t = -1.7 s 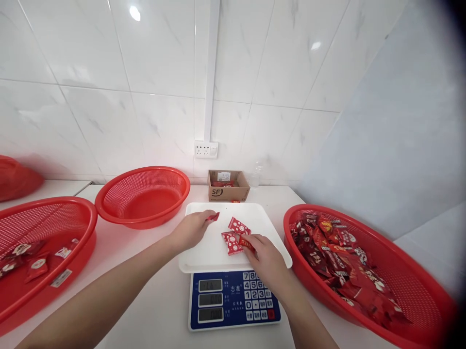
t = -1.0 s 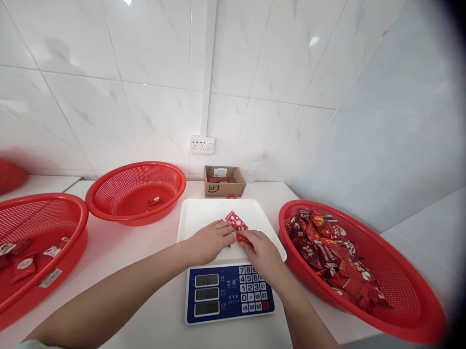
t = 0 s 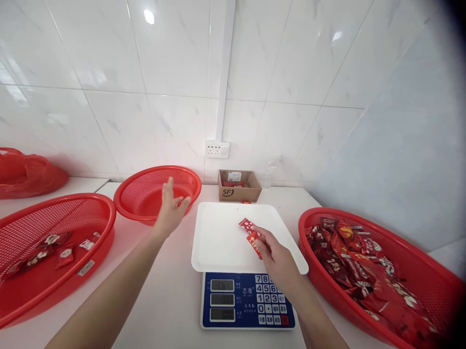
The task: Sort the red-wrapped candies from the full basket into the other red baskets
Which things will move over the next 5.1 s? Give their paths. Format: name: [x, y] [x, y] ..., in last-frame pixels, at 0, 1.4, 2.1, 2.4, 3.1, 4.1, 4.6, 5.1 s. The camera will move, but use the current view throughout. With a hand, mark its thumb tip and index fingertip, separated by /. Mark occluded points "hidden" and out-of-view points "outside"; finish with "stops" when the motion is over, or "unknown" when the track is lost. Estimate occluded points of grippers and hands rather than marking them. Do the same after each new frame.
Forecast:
red candy with white dots: [247, 226] [244, 229] [213, 211] [197, 210] [166, 208] stops
red candy with white heart label: hidden hidden hidden hidden hidden [234, 241] [227, 230] [225, 236]
dark red candy with black label: hidden hidden hidden hidden hidden [244, 260] [251, 243] [251, 243]
left hand: [191, 197]/[178, 181] [202, 213]/[204, 205] [214, 212]/[210, 213] [179, 192]/[176, 185] [223, 242]/[223, 232] [240, 242]/[240, 225] [227, 234]/[226, 222] [223, 239]/[224, 232]
right hand: [257, 238]/[251, 227] [252, 238]/[244, 226] [261, 252]/[252, 231] [318, 243]/[310, 229] [325, 271]/[311, 261] [241, 232]/[233, 222] [249, 225]/[248, 214] [247, 238]/[243, 226]

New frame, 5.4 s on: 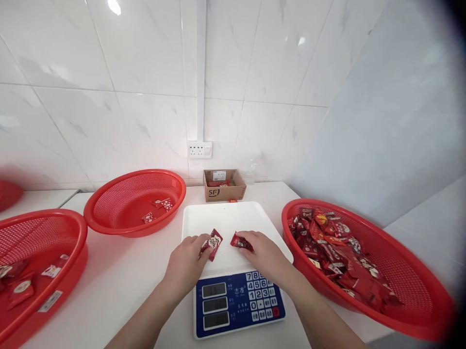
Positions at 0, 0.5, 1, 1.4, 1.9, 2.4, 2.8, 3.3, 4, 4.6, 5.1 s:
large red packet with gold print: hidden hidden hidden hidden hidden hidden hidden hidden hidden [323, 213] [220, 250]
left hand: [208, 246]/[214, 242] [227, 248]/[228, 248] [226, 245]/[226, 239] [202, 234]/[200, 229] [194, 233]/[193, 228] [193, 236]/[194, 232] [193, 238]/[194, 233] [196, 239]/[196, 235] [195, 240]/[195, 235] [200, 242]/[200, 238] [207, 247]/[224, 258]
right hand: [243, 249]/[234, 237] [227, 251]/[221, 234] [227, 254]/[222, 236] [277, 232]/[272, 221] unknown

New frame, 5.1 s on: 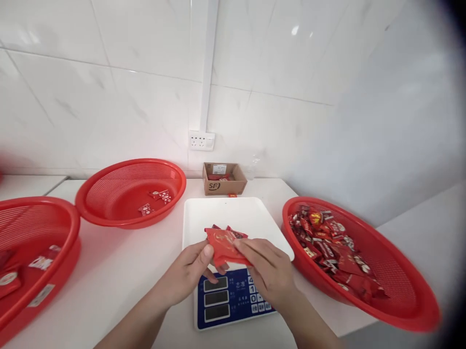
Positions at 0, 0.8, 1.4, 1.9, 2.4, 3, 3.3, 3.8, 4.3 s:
left hand: [215, 243]/[230, 254] [222, 250]/[222, 240] [224, 254]/[228, 271] [226, 253]/[229, 271] [232, 266]/[243, 283] [226, 255]/[227, 273] [232, 262]/[237, 269] [214, 242]/[215, 262] [217, 249]/[217, 264]
right hand: [250, 256]/[235, 245] [227, 254]/[211, 263] [229, 250]/[218, 264] [229, 247]/[226, 254] [228, 252]/[227, 262] [233, 248]/[227, 253] [232, 247]/[229, 260] [232, 252]/[220, 265] [242, 241]/[239, 262]

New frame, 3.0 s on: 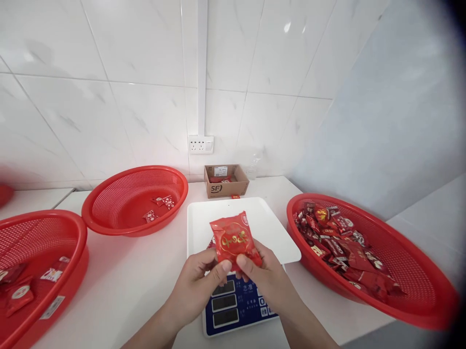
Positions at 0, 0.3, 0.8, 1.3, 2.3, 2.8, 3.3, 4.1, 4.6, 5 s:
large red packet with gold print: [234, 241] [231, 241] [228, 253] [230, 254] [226, 255] [227, 261] [230, 252] [228, 261] [230, 264] [230, 264]
left hand: [230, 258]/[233, 276] [236, 265]/[242, 272] [217, 245]/[220, 265] [221, 252]/[222, 268] [222, 252]/[229, 249] [225, 256]/[234, 256] [226, 254]/[237, 249] [228, 255]/[235, 257] [234, 263]/[236, 263] [235, 268]/[238, 267]
right hand: [236, 250]/[231, 255] [235, 250]/[234, 263] [236, 255]/[225, 269] [245, 243]/[244, 264] [227, 255]/[216, 251] [223, 266]/[210, 255] [227, 251]/[220, 258] [230, 253]/[218, 253] [233, 250]/[223, 258] [232, 249]/[227, 261]

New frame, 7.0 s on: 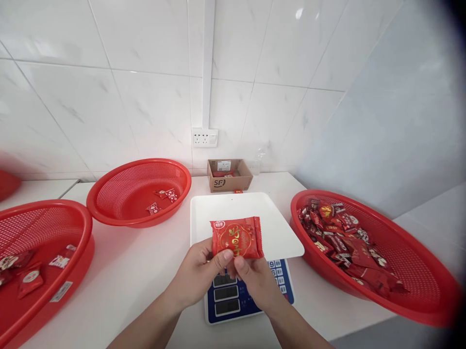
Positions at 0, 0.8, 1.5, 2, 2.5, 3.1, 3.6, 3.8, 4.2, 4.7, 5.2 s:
large red packet with gold print: [237, 238] [242, 245] [232, 250] [234, 263] [229, 258] [231, 257] [230, 239] [235, 240] [234, 238] [231, 235] [204, 226]
left hand: [234, 249]/[230, 268] [239, 256]/[235, 274] [225, 238]/[237, 251] [232, 251]/[236, 262] [222, 241]/[218, 259] [223, 241]/[222, 256] [229, 242]/[225, 261] [229, 242]/[227, 262] [236, 250]/[229, 270] [229, 242]/[228, 259] [204, 226]/[205, 221]
right hand: [237, 250]/[231, 268] [233, 253]/[233, 273] [238, 253]/[227, 267] [244, 240]/[242, 260] [237, 248]/[228, 253] [233, 250]/[232, 258] [236, 247]/[228, 260] [235, 247]/[233, 266] [235, 247]/[235, 266] [236, 243]/[233, 264] [236, 243]/[232, 242]

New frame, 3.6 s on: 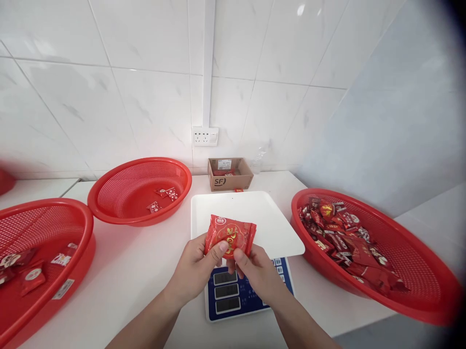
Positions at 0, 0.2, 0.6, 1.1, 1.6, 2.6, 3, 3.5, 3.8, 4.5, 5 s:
dark red candy with black label: [243, 229] [243, 229] [243, 229] [243, 229] [243, 229] [244, 233] [249, 241] [252, 245] stops
large red packet with gold print: [231, 238] [235, 239] [234, 237] [231, 234] [205, 224] [254, 218] stops
red candy with cream label: hidden hidden hidden hidden hidden hidden hidden hidden hidden [311, 222] [273, 224]
left hand: [229, 240]/[225, 259] [229, 241]/[227, 260] [236, 248]/[230, 268] [229, 240]/[228, 257] [204, 225]/[206, 219] [212, 228]/[206, 210] [230, 257]/[234, 236] [207, 230]/[205, 227] [208, 235]/[207, 232] [216, 237]/[213, 234] [221, 244]/[222, 245]
right hand: [236, 246]/[228, 258] [235, 245]/[234, 264] [235, 245]/[235, 264] [236, 241]/[233, 262] [236, 242]/[232, 241] [243, 242]/[235, 236] [243, 237]/[238, 224] [315, 230]/[306, 221] [319, 242]/[309, 236] [313, 222]/[312, 222] [279, 221]/[273, 225]

